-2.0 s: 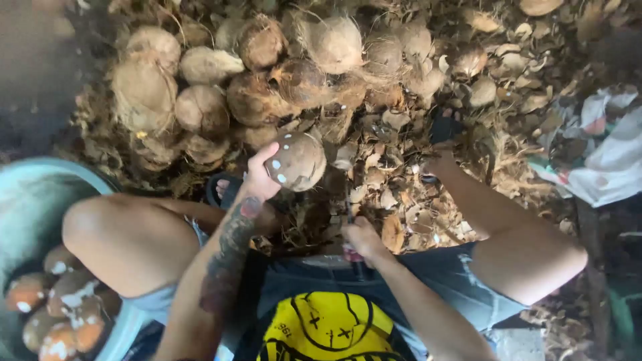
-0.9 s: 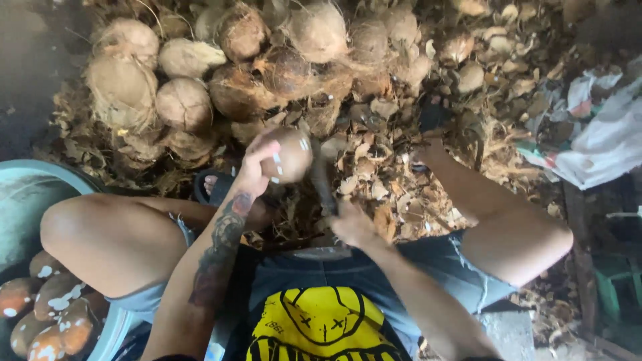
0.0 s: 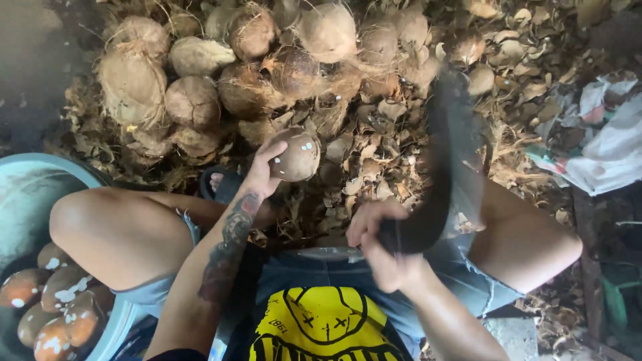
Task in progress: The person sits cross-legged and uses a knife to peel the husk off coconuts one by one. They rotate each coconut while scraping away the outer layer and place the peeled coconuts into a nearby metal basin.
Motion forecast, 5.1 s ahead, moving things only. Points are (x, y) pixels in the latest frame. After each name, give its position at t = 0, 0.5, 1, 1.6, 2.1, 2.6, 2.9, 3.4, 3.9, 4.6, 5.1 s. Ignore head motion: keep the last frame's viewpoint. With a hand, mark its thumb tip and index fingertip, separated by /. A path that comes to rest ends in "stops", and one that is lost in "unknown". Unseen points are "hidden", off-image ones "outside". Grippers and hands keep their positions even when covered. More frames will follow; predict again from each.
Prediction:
curved knife: (446, 180) (358, 190) (359, 196) (360, 188) (358, 204) (336, 201) (399, 174) (364, 175) (325, 180) (349, 193) (327, 186)
left hand: (285, 141)/(287, 129) (272, 134)/(283, 134) (267, 135)/(283, 136) (286, 137)/(291, 136) (263, 127)/(282, 127) (267, 129)/(283, 133) (269, 136)/(283, 138) (276, 134)/(294, 132) (277, 135)/(290, 137) (264, 128)/(281, 127) (273, 132)/(285, 137)
right hand: (356, 227)/(360, 239) (347, 225)/(346, 237) (353, 220)/(353, 229) (350, 214)/(350, 221) (348, 220)/(348, 225) (337, 231)/(339, 236) (349, 221)/(349, 229) (347, 219)/(345, 223) (336, 233)/(340, 240) (344, 224)/(342, 229) (331, 228)/(335, 235)

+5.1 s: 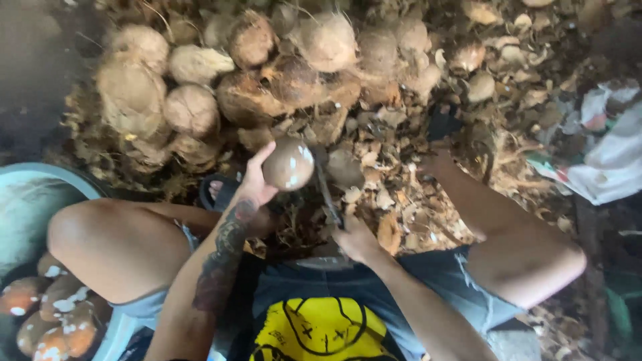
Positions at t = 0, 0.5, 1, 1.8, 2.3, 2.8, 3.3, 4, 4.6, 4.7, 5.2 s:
smooth brown coconut with white spots: (288, 164) (284, 173) (293, 176) (298, 171) (303, 174) (304, 175) (313, 184) (320, 184) (330, 172) (326, 175) (317, 185)
curved knife: (327, 196) (390, 259) (347, 206) (327, 193) (317, 213) (379, 168) (354, 177) (348, 151) stops
left hand: (274, 140)/(286, 144) (281, 155)/(283, 152) (288, 151)/(292, 155) (298, 142)/(301, 144) (308, 146)/(309, 144) (287, 138)/(322, 143) (308, 156)/(314, 161) (321, 162)/(323, 159) (325, 155)/(321, 144) (311, 145)/(321, 150) (313, 158)/(317, 159)
right hand: (331, 238)/(335, 245) (348, 234)/(346, 233) (340, 242)/(348, 235) (353, 237)/(353, 231) (355, 238)/(349, 226) (348, 208)/(348, 209) (351, 209)/(361, 203) (329, 166)/(327, 159) (348, 153)/(341, 148) (340, 155)/(340, 152) (314, 164)/(313, 156)

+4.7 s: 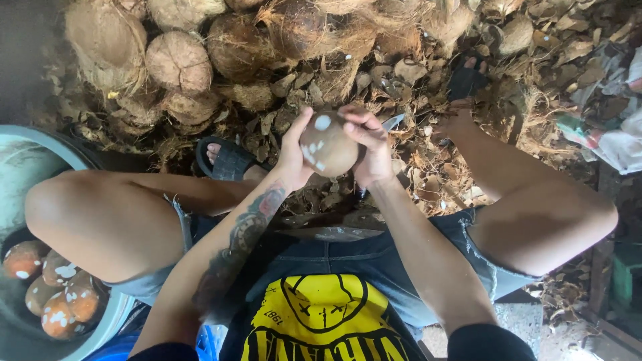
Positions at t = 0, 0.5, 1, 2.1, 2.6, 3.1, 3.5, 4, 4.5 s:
smooth brown coconut with white spots: (329, 143) (319, 155) (327, 135) (316, 136) (316, 143) (321, 140) (323, 140) (342, 149) (318, 151)
left hand: (313, 108)/(324, 113) (315, 123)/(319, 123) (314, 109)/(315, 100) (315, 106)/(314, 107) (320, 111)/(312, 116) (317, 107)/(317, 114) (320, 106)/(320, 107) (342, 135)/(342, 108) (321, 113)/(327, 114)
right hand: (346, 121)/(346, 117) (316, 130)/(315, 122) (348, 121)/(344, 109) (339, 142)/(334, 137) (331, 150)/(329, 145) (326, 163)/(311, 148) (355, 135)/(347, 114) (367, 117)/(341, 116) (341, 132)/(328, 116)

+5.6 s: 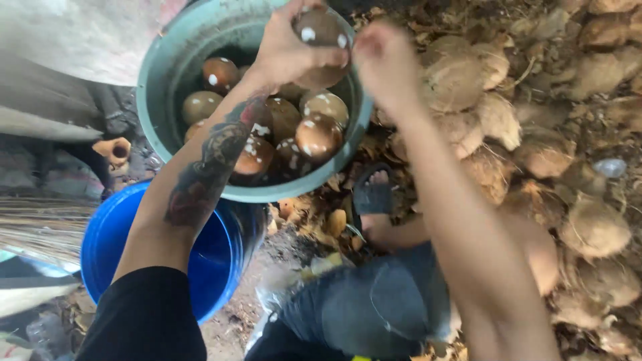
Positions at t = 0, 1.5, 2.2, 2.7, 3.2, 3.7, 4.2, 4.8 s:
smooth brown coconut with white spots: (321, 48) (314, 69) stops
large fibrous coconut: (453, 81) (453, 81) (464, 67) (492, 79) (507, 207) (513, 238) (495, 266) (500, 240)
left hand: (345, 57)/(325, 19) outside (459, 102)/(459, 45) (525, 71)/(504, 35) (537, 178)/(519, 180) (507, 207)/(474, 197) (534, 251)/(528, 252) (494, 260)/(499, 211)

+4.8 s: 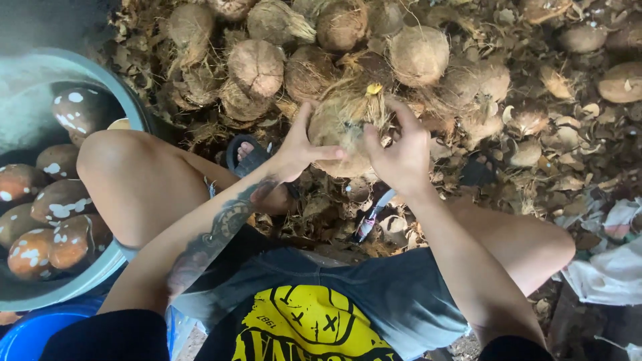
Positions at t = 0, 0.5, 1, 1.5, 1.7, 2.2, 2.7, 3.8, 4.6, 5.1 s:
curved knife: (378, 206) (378, 206) (378, 206) (384, 200) (399, 191) (379, 211) (368, 192) hidden (417, 202) (417, 202)
large fibrous coconut: (346, 132) (347, 141) (339, 120) (312, 89) (328, 101) (330, 147) (323, 141) (348, 201) (345, 189) (340, 203)
left hand: (347, 155)/(329, 108) (353, 178)/(341, 106) (337, 131)/(314, 93) (265, 67)/(295, 61) (305, 100)/(309, 87) (339, 149)/(323, 126) (329, 127)/(317, 131) (361, 143)/(374, 165) (359, 149)/(367, 164) (350, 178)/(371, 149)
right hand: (371, 124)/(387, 98) (366, 135)/(372, 105) (413, 121)/(406, 111) (361, 215)/(369, 213) (373, 206)/(372, 212) (360, 227)/(357, 229) (355, 212)/(350, 217) (405, 211)/(387, 177) (419, 142)/(389, 169) (394, 118)/(374, 158)

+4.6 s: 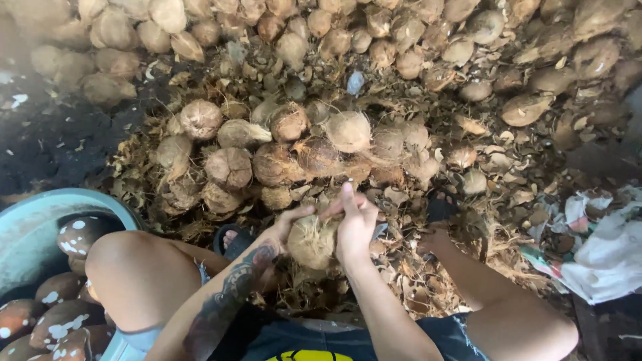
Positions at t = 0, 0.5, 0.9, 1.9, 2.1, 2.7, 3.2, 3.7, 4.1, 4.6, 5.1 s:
curved knife: (378, 232) (378, 232) (378, 232) (378, 232) (367, 238) (362, 210) (295, 211) (324, 227) (325, 202) (329, 197) (349, 238)
large fibrous coconut: (315, 240) (311, 250) (331, 234) (278, 195) (279, 195) (294, 207) (300, 217) (296, 219) (296, 212) (300, 215) (290, 207)
left hand: (319, 205)/(332, 217) (317, 229)/(330, 203) (308, 258)/(313, 231) (252, 179)/(269, 173) (249, 182)/(276, 179) (269, 190)/(292, 192) (287, 199)/(290, 200) (293, 205)/(283, 201) (287, 200)/(290, 191) (290, 201)/(295, 199) (264, 186)/(291, 183)
right hand: (355, 184)/(339, 209) (326, 169)/(320, 200) (462, 168)/(444, 148) (365, 286)/(370, 275) (344, 282)/(363, 265) (363, 236)/(367, 236) (327, 301)/(330, 310) (332, 294)/(332, 305) (323, 312)/(325, 313) (333, 290)/(334, 301) (338, 292)/(337, 298)

